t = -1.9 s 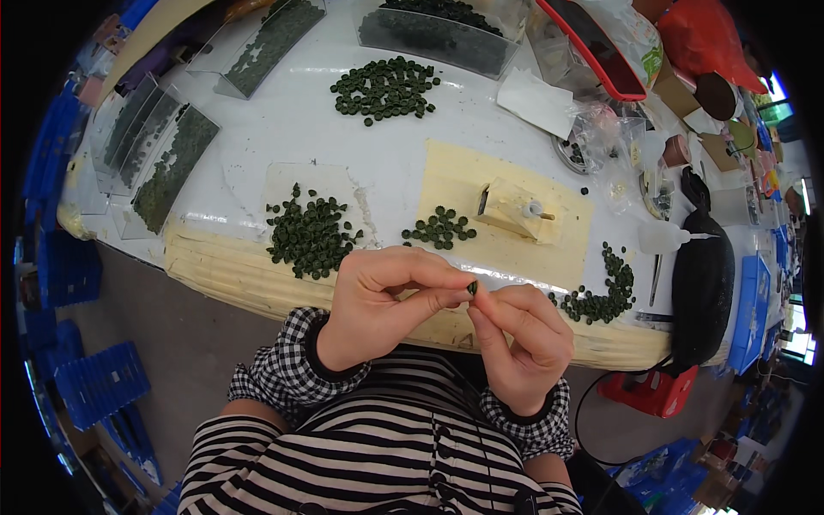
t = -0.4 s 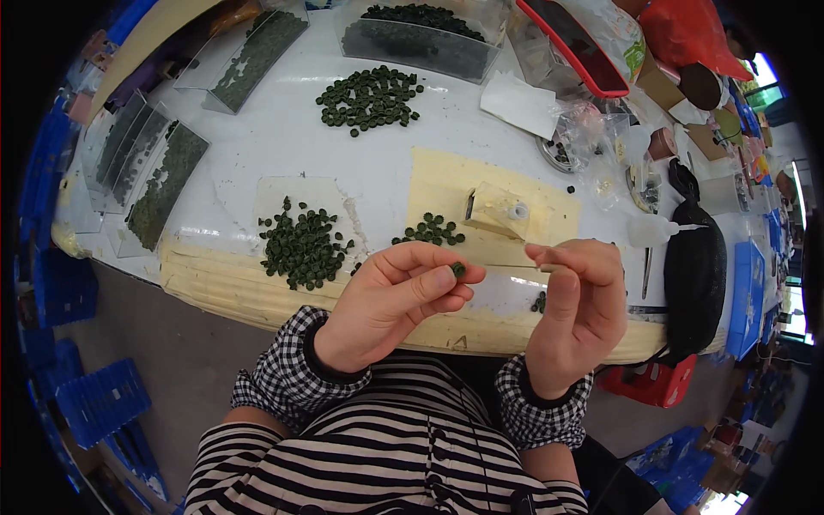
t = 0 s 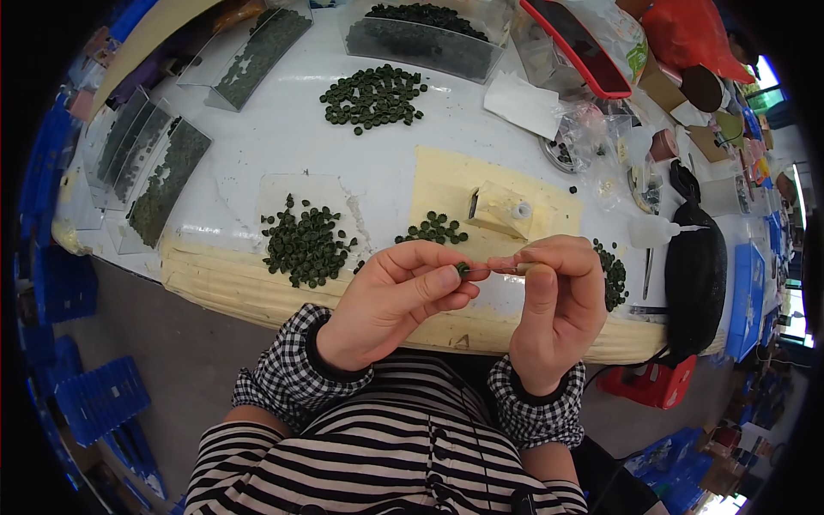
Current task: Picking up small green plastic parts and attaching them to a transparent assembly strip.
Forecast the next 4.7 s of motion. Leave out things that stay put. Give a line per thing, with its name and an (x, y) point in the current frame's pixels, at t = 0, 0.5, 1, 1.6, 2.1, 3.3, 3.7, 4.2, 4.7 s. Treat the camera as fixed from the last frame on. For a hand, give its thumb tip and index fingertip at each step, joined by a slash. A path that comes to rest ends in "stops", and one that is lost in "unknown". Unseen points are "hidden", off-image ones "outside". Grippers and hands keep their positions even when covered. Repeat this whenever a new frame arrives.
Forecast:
small green plastic part: (461, 269) (456, 270) (457, 268) (462, 275) (464, 274) (430, 264) (428, 255) (417, 261) (417, 261)
thin glue applicator needle: (507, 268) (554, 222) (537, 214) stops
small green plastic cap: hidden hidden hidden hidden hidden (537, 307) (522, 299) (504, 289) hidden
left hand: (443, 269)/(462, 262) (442, 283)/(455, 258) (440, 281)/(451, 257) (440, 283)/(457, 267) (443, 284)/(458, 267) (414, 271)/(422, 259) (413, 265)/(419, 251) (362, 273)/(362, 261) (362, 275)/(362, 262)
right hand: (538, 267)/(528, 255) (569, 227)/(573, 224) (502, 278)/(512, 247) (467, 301)/(467, 269) (466, 303)/(470, 271) (588, 266)/(607, 238) (525, 299)/(529, 274) (513, 302)/(517, 289) (506, 295)/(509, 284)

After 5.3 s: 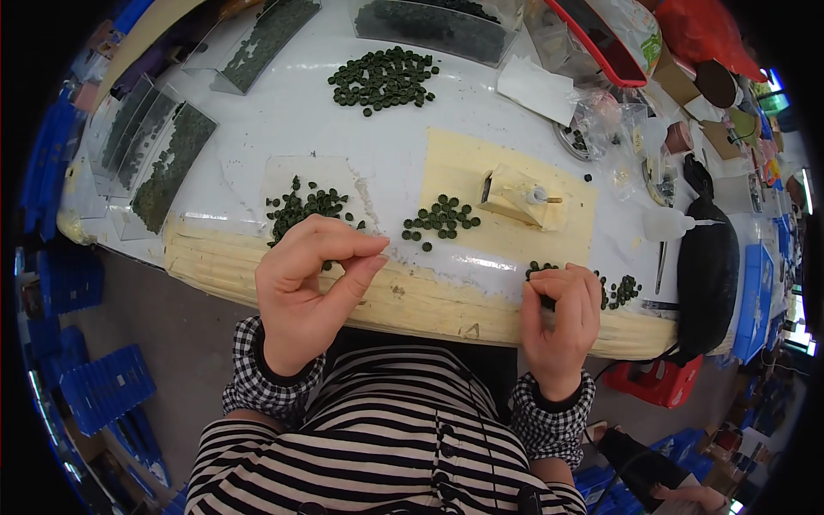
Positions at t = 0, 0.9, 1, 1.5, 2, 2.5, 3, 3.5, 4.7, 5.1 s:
left hand: (373, 264)/(383, 244) (464, 292)/(481, 263) (464, 291)/(480, 260) (465, 291)/(478, 265) (464, 290)/(479, 269) (466, 290)/(482, 267) (465, 293)/(478, 270) (470, 292)/(483, 274) (465, 291)/(477, 272) (464, 296)/(479, 274)
right hand: (526, 284)/(534, 286) (498, 295)/(506, 276) (498, 295)/(508, 276) (495, 294)/(503, 279) (490, 288)/(498, 274) (493, 285)/(503, 274) (494, 288)/(502, 276) (494, 293)/(502, 281) (484, 312)/(488, 281) (486, 306)/(493, 278)

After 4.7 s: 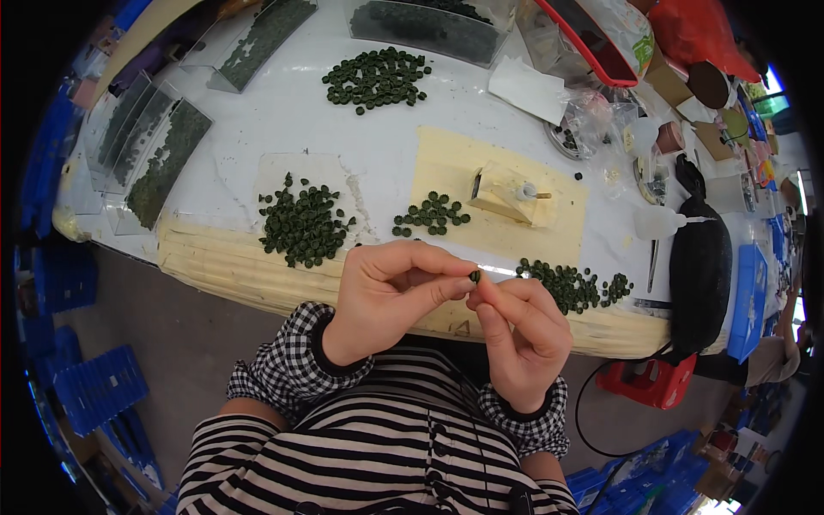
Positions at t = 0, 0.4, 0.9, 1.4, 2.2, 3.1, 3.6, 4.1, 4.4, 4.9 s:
thin glue applicator needle: (542, 194) (542, 194) (542, 194) (542, 194) (542, 194) (542, 194) (544, 196) (504, 252) (496, 251) (541, 229)
small green plastic cone: (474, 276) (475, 279) (474, 284) (476, 281) (477, 285) (475, 279) (456, 254) stops
small green plastic cap: (476, 276) (478, 279) (477, 284) (479, 281) (479, 285) (477, 279) (457, 254) stops
left hand: (455, 286)/(468, 267) (455, 291)/(470, 269) (456, 292)/(470, 275) (456, 290)/(469, 271) (458, 292)/(472, 274) (455, 286)/(469, 266) (431, 261)/(452, 243) stops
right hand: (475, 308)/(479, 277) (477, 302)/(483, 273) (477, 306)/(476, 284) (479, 305)/(478, 282) (474, 308)/(480, 279) (477, 302)/(478, 276) (551, 205)/(560, 188) (529, 254)/(529, 238) (515, 251)/(519, 240) (568, 231)/(566, 225)

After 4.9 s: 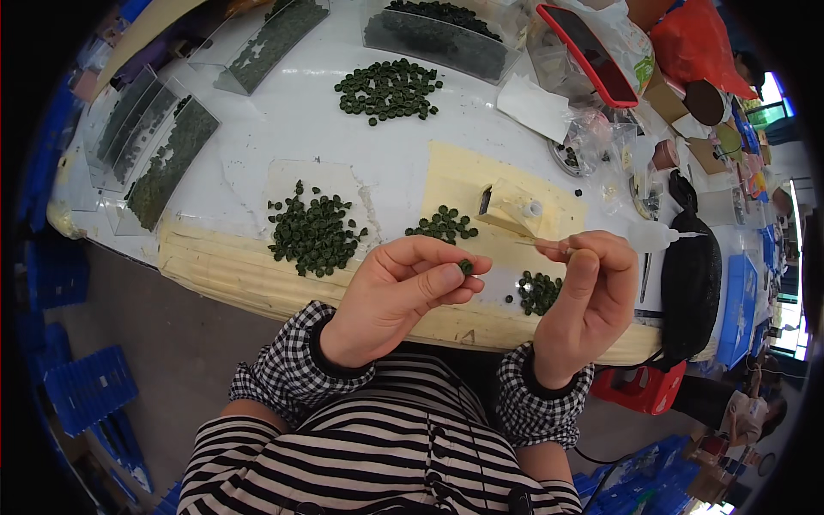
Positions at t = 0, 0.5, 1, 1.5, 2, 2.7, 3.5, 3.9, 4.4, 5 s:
thin glue applicator needle: (548, 246) (545, 213) stops
small green plastic cone: (465, 268) (450, 260) (455, 262) (457, 263) (460, 264) (459, 266) (461, 268) (460, 271) (460, 270) (430, 274)
small green plastic cap: (466, 268) (453, 260) (457, 262) (460, 263) (462, 264) (461, 266) (464, 268) (463, 270) (462, 269) (431, 274)
left hand: (444, 270)/(463, 255) (435, 271)/(445, 249) (437, 273)/(449, 252) (437, 272)/(452, 254) (442, 275)/(456, 253) (440, 273)/(455, 256) (444, 277)/(455, 260) (445, 279)/(454, 263) (444, 278)/(454, 262) (415, 277)/(425, 263)
right hand: (572, 247)/(570, 241) (547, 220)/(559, 202) (460, 290)/(467, 258) (461, 287)/(465, 257) (461, 292)/(470, 259) (461, 293)/(463, 263) (462, 298)/(468, 266) (462, 299)/(464, 269) (462, 298)/(463, 271) (519, 305)/(522, 290)

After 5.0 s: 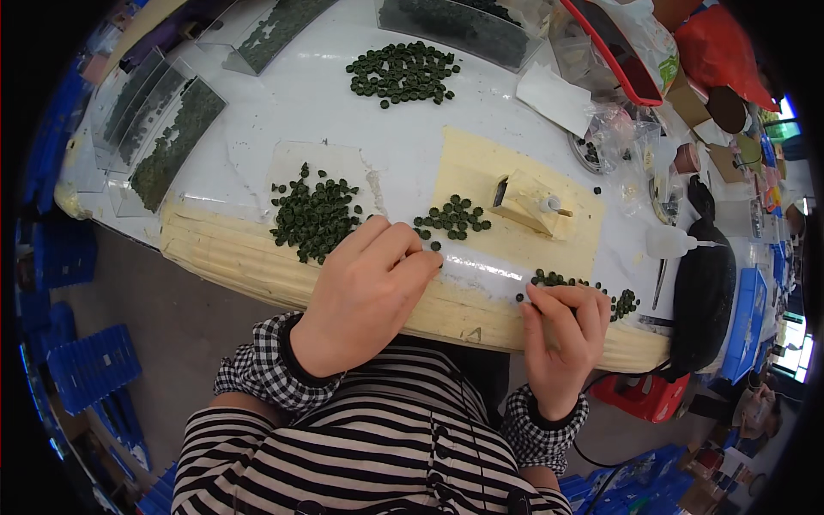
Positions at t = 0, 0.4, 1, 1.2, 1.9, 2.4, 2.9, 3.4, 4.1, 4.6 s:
small green plastic cap: (520, 297) (525, 297) (532, 296) (534, 296) (505, 288) (501, 283) (491, 286) (478, 282) stops
left hand: (423, 269)/(435, 255) (417, 246)/(421, 235) (368, 250)/(370, 236) (386, 259)/(390, 249) (466, 301)/(472, 278) (458, 299)/(475, 271) (459, 294)/(474, 275) (459, 275)/(469, 278) (467, 281)/(470, 280) (461, 291)/(475, 268)
right hand: (531, 305)/(535, 289) (521, 301)/(526, 290) (534, 299)/(541, 297) (533, 302)/(538, 299) (499, 300)/(504, 278) (502, 294)/(500, 275) (481, 299)/(494, 283) (474, 295)/(485, 280) (472, 311)/(479, 289) (474, 308)/(485, 281)

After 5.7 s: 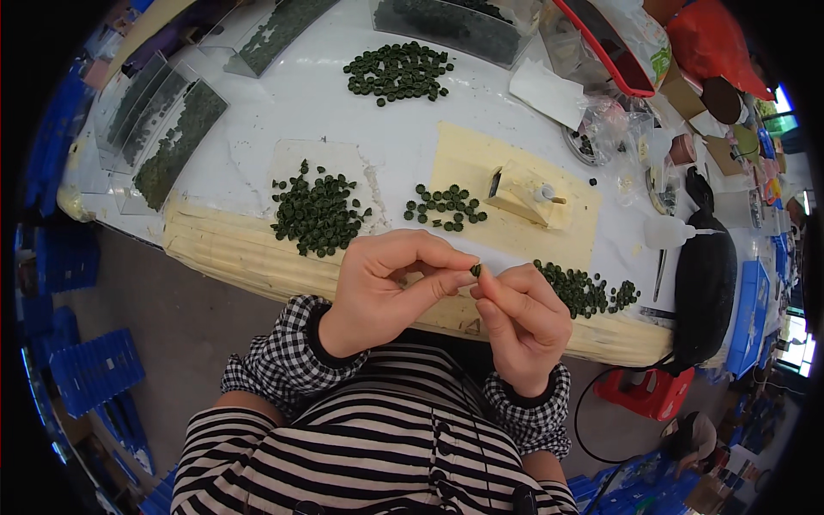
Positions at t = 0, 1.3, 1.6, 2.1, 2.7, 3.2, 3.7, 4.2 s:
thin glue applicator needle: (558, 200) (558, 200) (558, 200) (558, 200) (558, 200) (560, 196) (521, 262) (514, 261)
left hand: (456, 280)/(469, 262) (459, 284)/(472, 266) (458, 284)/(470, 268) (456, 282)/(471, 272) (461, 282)/(473, 264) (452, 259)/(471, 249) stops
right hand: (474, 301)/(477, 271) (475, 305)/(482, 275) (471, 304)/(478, 276) (473, 306)/(477, 282) (480, 303)/(487, 273) (566, 211)/(576, 194) (567, 266)/(553, 252) (542, 264)/(544, 249)

